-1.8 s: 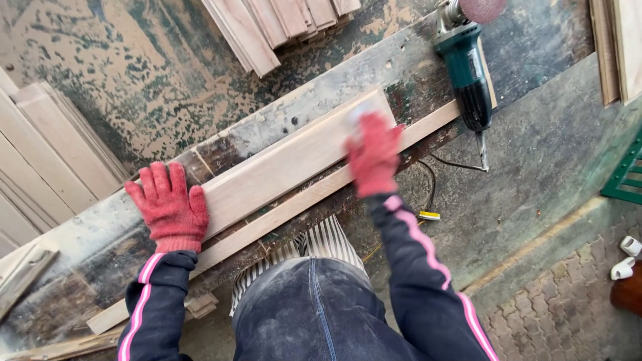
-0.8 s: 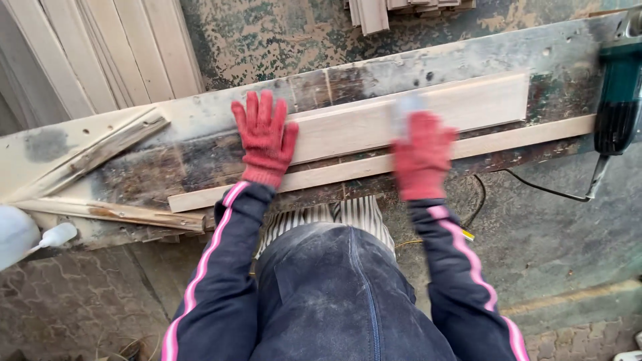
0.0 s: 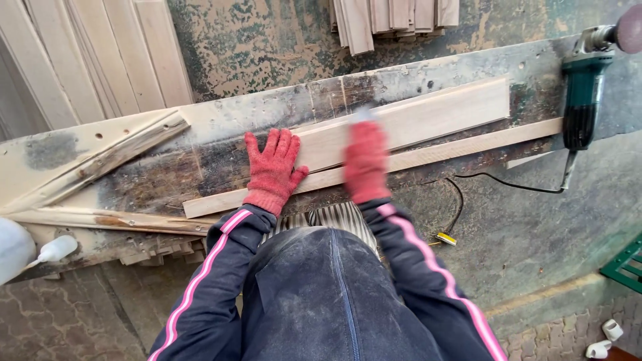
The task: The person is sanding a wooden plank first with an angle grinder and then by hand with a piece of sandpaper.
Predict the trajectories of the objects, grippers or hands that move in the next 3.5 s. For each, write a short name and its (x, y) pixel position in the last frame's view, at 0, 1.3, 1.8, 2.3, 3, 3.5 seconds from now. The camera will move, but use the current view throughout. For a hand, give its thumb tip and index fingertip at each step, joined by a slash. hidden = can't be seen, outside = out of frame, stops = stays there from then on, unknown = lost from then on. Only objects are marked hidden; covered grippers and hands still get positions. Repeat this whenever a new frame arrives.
wide pale wooden plank: (386, 128) (465, 57) (384, 127) (419, 116) (417, 101) (421, 97)
piece of sandpaper: (363, 118) (556, 133) (560, 121) (546, 117) (475, 82) (464, 77)
left hand: (306, 171)/(295, 140) (465, 88)/(420, 86) (383, 135)/(372, 135) (400, 119)/(380, 106) (366, 119)/(350, 90) (371, 108)/(360, 81)
right hand: (352, 145)/(357, 122) (569, 136)/(572, 128) (570, 127)/(574, 119) (550, 122)/(551, 115) (450, 101)/(463, 78) (443, 92)/(453, 78)

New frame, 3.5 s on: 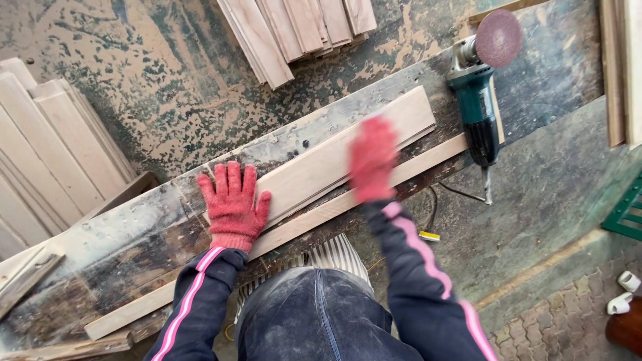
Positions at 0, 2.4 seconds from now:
piece of sandpaper: (375, 122) (290, 182)
right hand: (359, 141)/(364, 126) (296, 199)/(291, 176)

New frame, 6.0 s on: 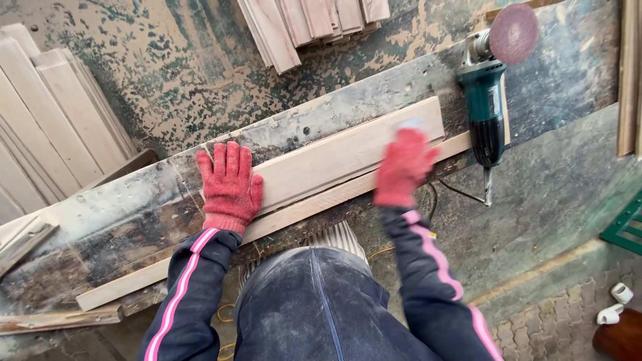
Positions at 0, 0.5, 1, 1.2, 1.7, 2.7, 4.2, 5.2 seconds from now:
wide pale wooden plank: (326, 163) (323, 162) (323, 154) (324, 152) (319, 155) (338, 154) (326, 153) (321, 157)
piece of sandpaper: (412, 130) (353, 131) (361, 134) (441, 111) (435, 118) (435, 102) (386, 140) (400, 120)
left hand: (259, 176)/(247, 148) (257, 175)/(244, 146) (256, 171)/(242, 142) (255, 172)/(241, 144) (255, 174)/(247, 146) (360, 139)/(347, 118) (355, 136)/(345, 115) (345, 139)/(338, 115)
right hand: (382, 148)/(395, 131) (347, 142)/(351, 126) (365, 148)/(366, 129) (419, 134)/(428, 116) (414, 135)/(430, 118) (419, 126)/(429, 102) (379, 166)/(387, 140) (396, 142)/(395, 121)

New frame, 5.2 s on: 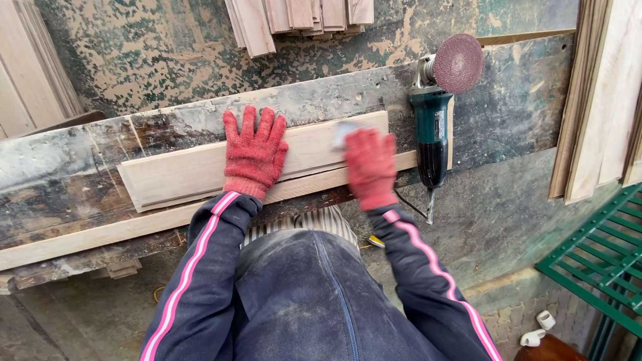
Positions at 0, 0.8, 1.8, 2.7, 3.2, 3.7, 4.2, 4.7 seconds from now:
piece of sandpaper: (347, 135) (295, 155) (388, 125) (397, 136) (373, 118) (376, 112) (368, 107) (340, 111)
left hand: (286, 145)/(282, 119) (223, 145)/(198, 115) (214, 140)/(190, 111) (219, 142)/(195, 114) stops
right hand: (340, 157)/(341, 135) (299, 159)/(297, 160) (370, 134)/(372, 138) (374, 137)/(380, 142) (352, 125)/(357, 130) (356, 117)/(360, 124) (346, 114)/(349, 119) (317, 118)/(323, 126)

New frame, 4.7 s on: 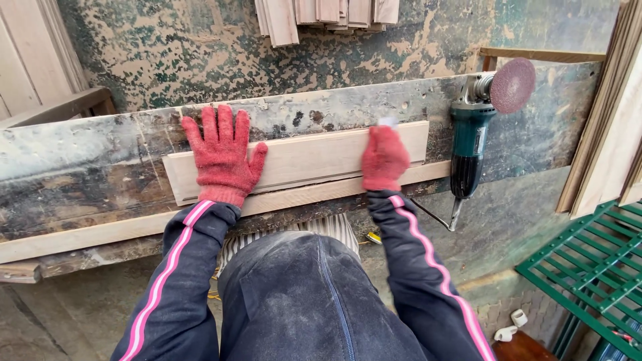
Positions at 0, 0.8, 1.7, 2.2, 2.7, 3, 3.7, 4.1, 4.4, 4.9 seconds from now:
piece of sandpaper: (387, 125) (291, 151) (296, 153) (292, 151) (322, 156) (429, 152) (360, 161) (340, 159) (412, 136) (404, 140)
right hand: (363, 130)/(367, 138) (296, 158)/(297, 152) (302, 158)/(304, 154) (295, 161)/(301, 152) (331, 166)/(321, 153) (420, 160)/(429, 146) (356, 174)/(346, 160) (302, 183)/(318, 148) (367, 156)/(397, 123) (369, 155)/(397, 123)

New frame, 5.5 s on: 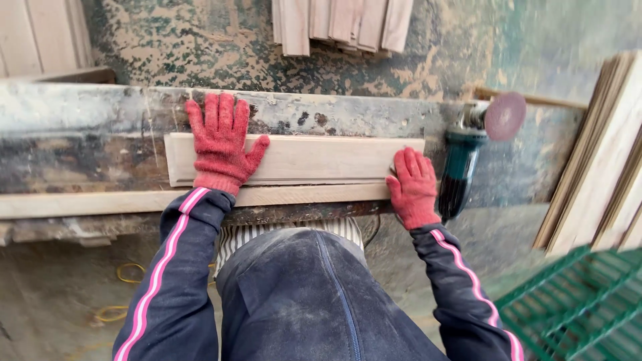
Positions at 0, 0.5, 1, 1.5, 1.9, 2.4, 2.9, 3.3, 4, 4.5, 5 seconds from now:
wide pale wooden plank: (297, 161) (278, 153) (246, 153) (239, 148) (252, 145) (252, 144) (249, 142) (247, 142) (285, 173) (342, 151) (350, 161)
left hand: (266, 132)/(245, 98) (188, 118)/(149, 110) (190, 110)/(143, 109) (186, 106)/(141, 105) (186, 105)/(142, 103) (183, 101)/(139, 103) (183, 101)/(138, 104) (183, 101)/(140, 106) (229, 181)/(181, 130) (247, 181)/(228, 122) (241, 181)/(226, 128)
right hand: (385, 177)/(397, 153) (384, 154)/(384, 125) (256, 138)/(247, 104) (259, 123)/(256, 87) (359, 125)/(367, 94) (320, 126)/(320, 93) (267, 146)/(262, 115) (280, 143)/(279, 111) (393, 136)/(421, 118) (369, 117)/(397, 101) (332, 133)/(358, 111)

